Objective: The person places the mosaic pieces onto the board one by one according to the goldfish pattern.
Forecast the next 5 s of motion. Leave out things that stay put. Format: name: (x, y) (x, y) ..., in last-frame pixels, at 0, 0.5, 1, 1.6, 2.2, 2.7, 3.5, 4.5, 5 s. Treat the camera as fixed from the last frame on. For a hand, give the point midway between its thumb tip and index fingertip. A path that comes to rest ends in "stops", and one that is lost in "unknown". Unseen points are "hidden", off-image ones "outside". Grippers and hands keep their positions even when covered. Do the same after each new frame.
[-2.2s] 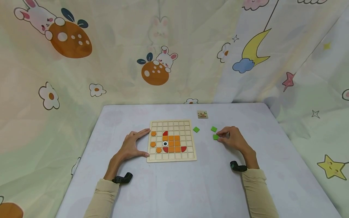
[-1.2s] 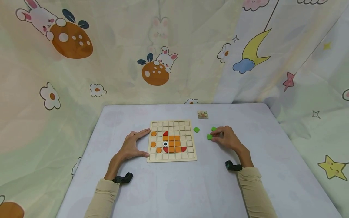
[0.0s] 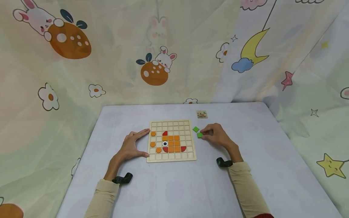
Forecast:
green square mosaic tile: (200, 135) (196, 133) (191, 132) (188, 131) stops
right hand: (203, 136) (199, 134) (194, 133) (191, 133) (190, 133) (190, 133) (198, 130) stops

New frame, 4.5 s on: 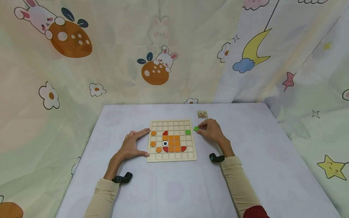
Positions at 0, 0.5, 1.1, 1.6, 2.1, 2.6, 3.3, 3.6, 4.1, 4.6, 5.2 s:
green square mosaic tile: (196, 129) (196, 129) (191, 130) (186, 131) (184, 132) stops
right hand: (199, 130) (198, 130) (193, 131) (189, 132) (186, 133) (184, 133) (194, 131) (203, 129) (212, 129) (216, 130) (213, 131)

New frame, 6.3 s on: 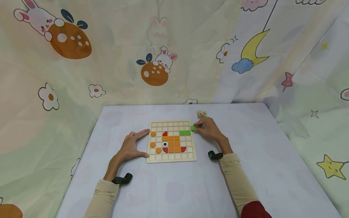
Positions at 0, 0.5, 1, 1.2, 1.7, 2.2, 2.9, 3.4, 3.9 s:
green square mosaic tile: (193, 128) (188, 128) (184, 128) stops
left hand: (150, 144) (150, 144) (151, 144) (151, 144) (150, 144) (150, 144) (150, 144) (150, 144) (141, 130)
right hand: (195, 129) (190, 128) (186, 128) (185, 128) (184, 128) (185, 128) (184, 128) (183, 128) (195, 119)

